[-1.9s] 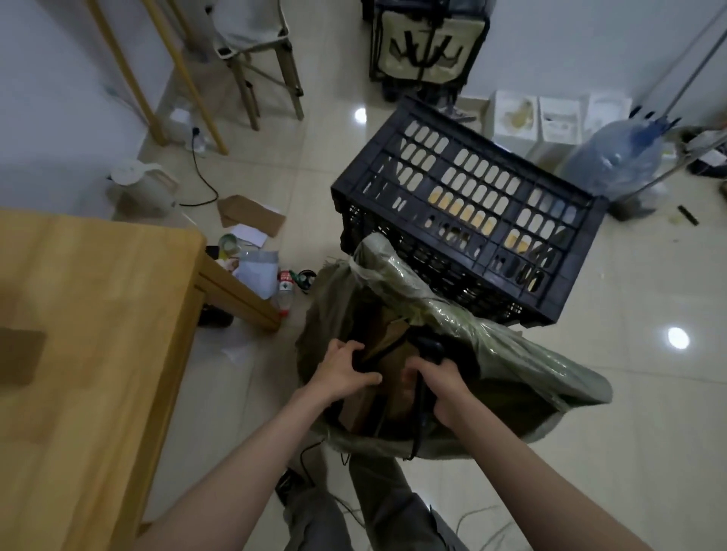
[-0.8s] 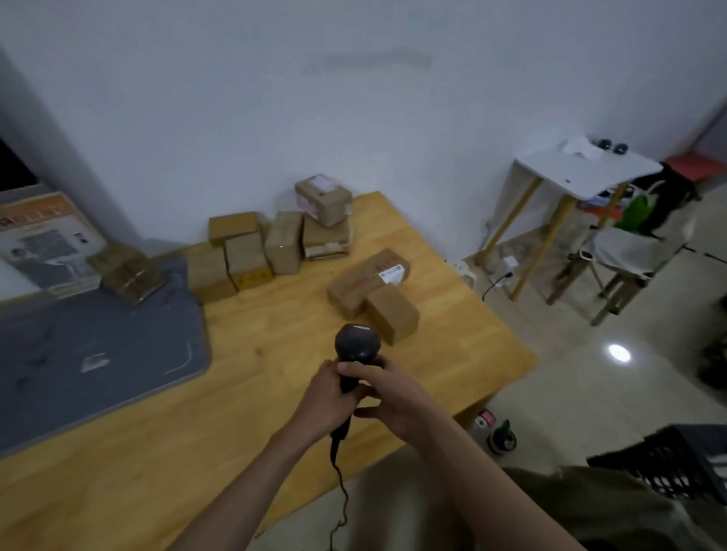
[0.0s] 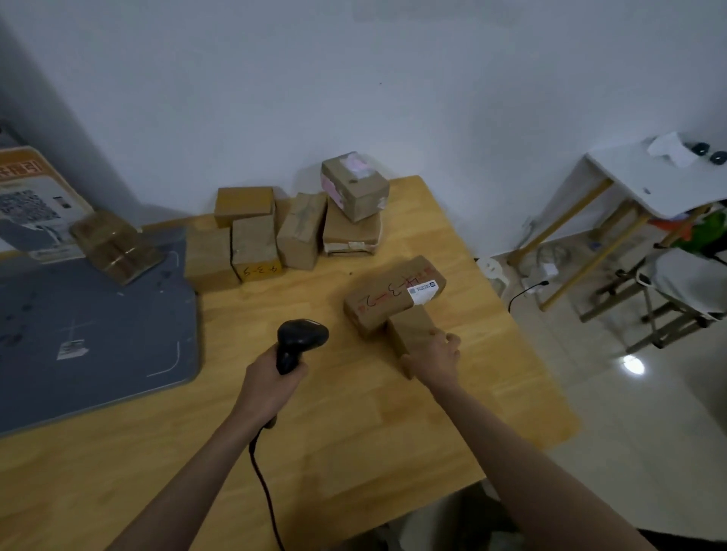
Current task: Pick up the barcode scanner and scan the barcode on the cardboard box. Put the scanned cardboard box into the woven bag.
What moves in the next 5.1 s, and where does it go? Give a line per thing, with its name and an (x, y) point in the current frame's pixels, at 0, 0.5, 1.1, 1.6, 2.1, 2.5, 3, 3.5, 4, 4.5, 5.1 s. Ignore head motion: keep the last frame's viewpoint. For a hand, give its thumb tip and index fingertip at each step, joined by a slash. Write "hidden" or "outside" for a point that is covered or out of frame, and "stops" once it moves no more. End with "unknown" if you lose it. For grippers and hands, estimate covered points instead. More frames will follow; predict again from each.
black barcode scanner: (296, 342) (310, 347) (299, 361) (296, 344) (297, 352) (295, 370) (287, 403) (239, 442) (344, 513) outside outside
small cardboard box with white label: (413, 335) (375, 355) (366, 359) (351, 342) (361, 317) (363, 324) (360, 332) (345, 348) (431, 488) outside outside
left hand: (305, 362)/(301, 364) (317, 364)/(314, 368) (307, 381)/(300, 368) (296, 372)/(293, 347) (301, 384)/(298, 366) (297, 402)/(297, 374) (287, 436)/(290, 415) (239, 479)/(242, 460) outside/(346, 512) outside outside
right hand: (404, 360)/(434, 334) (377, 374)/(399, 362) (354, 385)/(384, 345) (361, 351)/(365, 339) (356, 344)/(377, 325) (359, 353)/(383, 329) (357, 361)/(382, 336) (340, 385)/(371, 357) (423, 543)/(464, 498) outside outside

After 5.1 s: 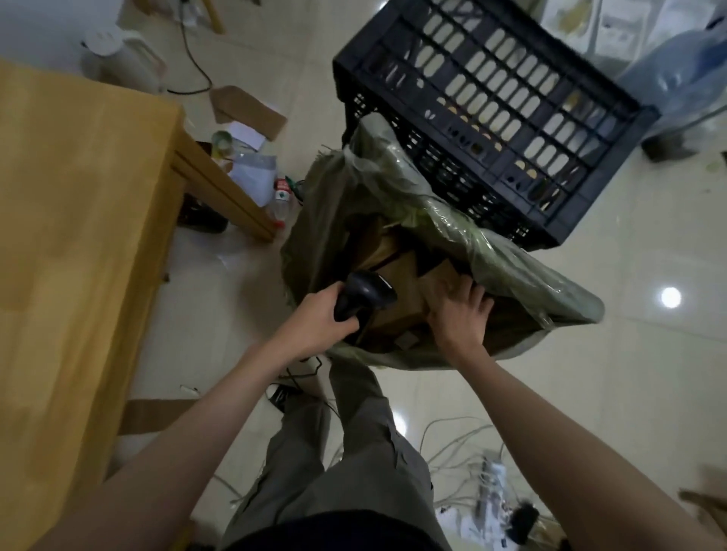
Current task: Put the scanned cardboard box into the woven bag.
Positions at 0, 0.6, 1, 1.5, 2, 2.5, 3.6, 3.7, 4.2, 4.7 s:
black barcode scanner: (361, 294) (320, 259) outside outside outside outside outside outside outside outside
left hand: (357, 317)/(359, 297) (320, 284)/(323, 261) outside outside outside outside outside outside outside outside
right hand: (434, 312)/(445, 286) (388, 302)/(382, 264) (165, 238)/(151, 203) outside outside outside outside outside outside outside

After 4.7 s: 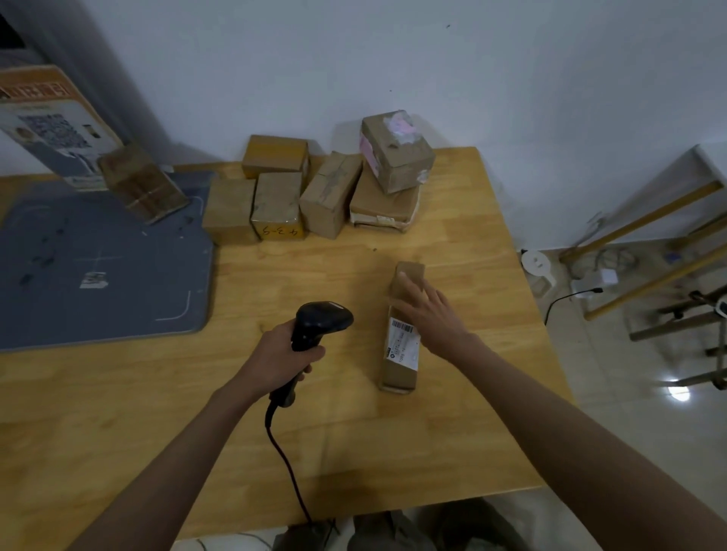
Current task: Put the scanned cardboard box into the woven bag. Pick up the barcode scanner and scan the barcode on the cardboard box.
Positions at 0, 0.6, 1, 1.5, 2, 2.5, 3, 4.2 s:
black barcode scanner: (317, 323) (343, 338) (358, 326) (364, 323) (360, 322) (352, 342) outside outside
long cardboard box with red writing: (403, 327) (397, 335) (399, 333) (399, 332) (398, 333) (399, 384) outside outside
left hand: (321, 348)/(319, 334) (334, 367)/(346, 341) (342, 351)/(347, 329) (348, 341)/(357, 317) (341, 342)/(349, 323) (341, 372)/(348, 353) outside outside
right hand: (423, 329)/(391, 294) (411, 340)/(398, 308) (410, 334)/(397, 307) (409, 330)/(397, 305) (411, 333)/(398, 306) (410, 392)/(425, 361) outside outside

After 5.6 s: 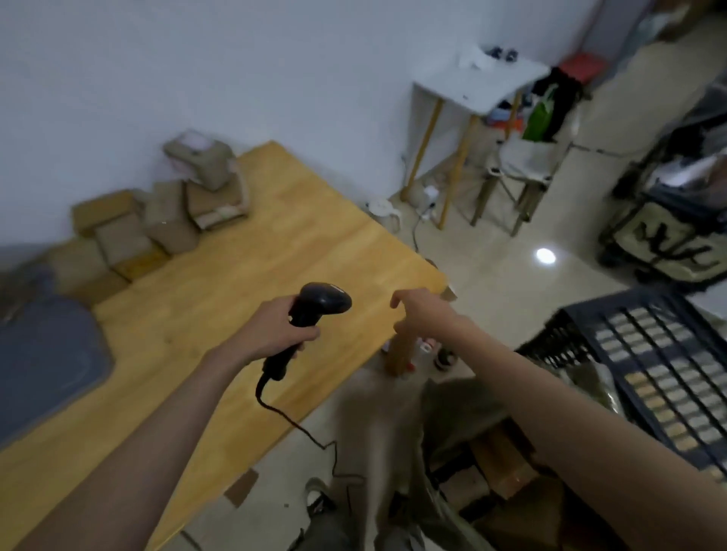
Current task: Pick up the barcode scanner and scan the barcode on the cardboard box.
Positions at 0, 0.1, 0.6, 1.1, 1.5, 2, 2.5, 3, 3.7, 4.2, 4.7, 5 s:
black barcode scanner: (315, 306) (263, 296) (58, 301) (52, 236) (105, 169) (138, 182) (134, 204) (162, 274) (190, 312) (182, 317) (171, 325) (178, 317)
cardboard box with pink stickers: (199, 158) (199, 158) (199, 158) (199, 158) (199, 158) (192, 155) (193, 156) (239, 239) (259, 298) (256, 287) (257, 301) (250, 298)
left hand: (318, 330)/(313, 318) (269, 323)/(265, 311) (80, 326)/(72, 309) (73, 261)/(61, 247) (123, 188)/(113, 179) (152, 200)/(142, 183) (147, 218)/(139, 209) (173, 288)/(168, 281) (201, 326)/(196, 318) (193, 331)/(187, 323) (184, 340)/(177, 333) (188, 334)/(182, 324)
right hand: (393, 330)/(392, 308) (353, 311)/(353, 292) (193, 282)/(197, 263) (181, 224)/(182, 209) (199, 168)/(200, 161) (189, 169)/(206, 138) (194, 178)/(212, 151) (233, 264)/(254, 233) (269, 309)/(280, 299) (237, 314)/(255, 284) (268, 307)/(276, 287) (230, 323)/(267, 279)

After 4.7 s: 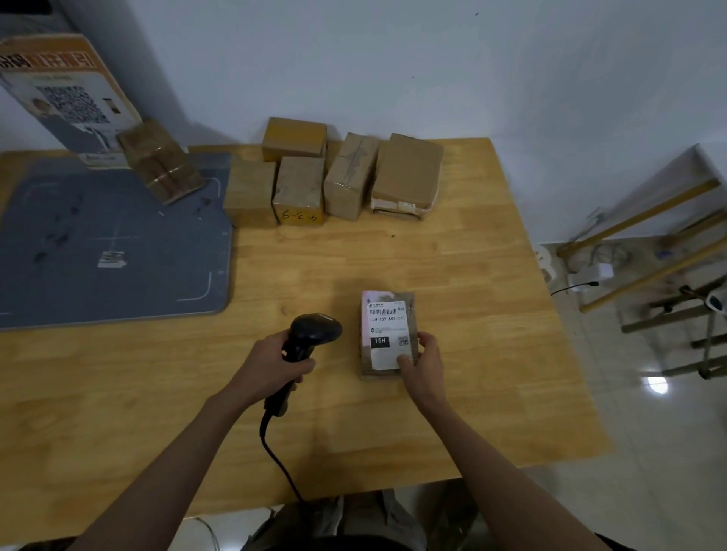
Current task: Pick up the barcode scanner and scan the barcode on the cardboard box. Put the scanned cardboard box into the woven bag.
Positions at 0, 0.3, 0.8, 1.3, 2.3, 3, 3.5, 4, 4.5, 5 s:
black barcode scanner: (308, 335) (319, 331) (332, 337) (342, 351) (338, 354) (449, 493) outside outside outside outside
green woven bag: (491, 540) (491, 540) (491, 540) (491, 540) (491, 540) (491, 540) (491, 540) (491, 540) (491, 540) outside
cardboard box with pink stickers: (389, 333) (385, 329) (379, 347) (381, 351) (381, 363) (472, 514) outside outside outside outside
left hand: (312, 362)/(309, 346) (320, 359)/(318, 340) (307, 362)/(323, 344) (311, 362)/(331, 353) (307, 371)/(323, 359) (412, 503)/(436, 492) outside outside outside outside
right hand: (401, 359)/(418, 337) (357, 355)/(416, 326) (395, 388)/(401, 317) (399, 390)/(400, 317) (402, 404)/(405, 332) outside/(512, 505) outside outside outside outside

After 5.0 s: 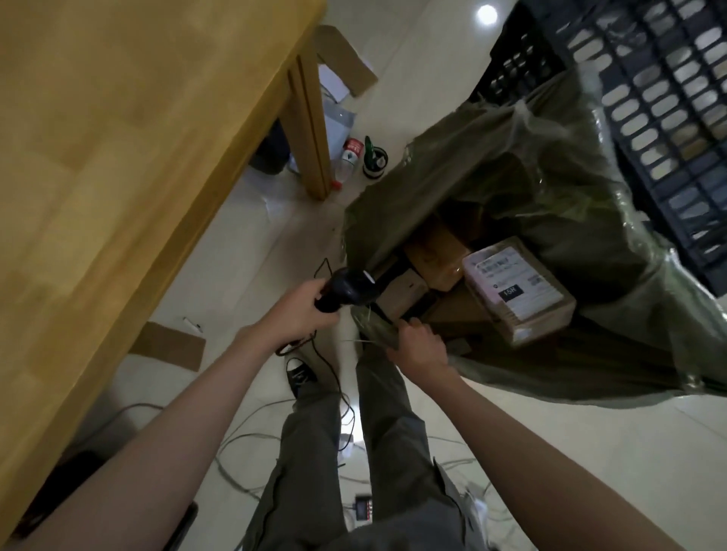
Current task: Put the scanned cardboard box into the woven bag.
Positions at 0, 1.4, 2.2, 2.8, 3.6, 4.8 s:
black barcode scanner: (346, 290) (271, 415) (240, 372) outside outside outside
green woven bag: (517, 261) (486, 348) (516, 337) (410, 423) hidden hidden
left hand: (336, 319)/(331, 311) (258, 458)/(249, 443) (236, 421)/(227, 409) outside outside outside
right hand: (388, 345)/(397, 325) (365, 466)/(347, 452) (378, 445)/(382, 445) outside/(1, 214) outside outside

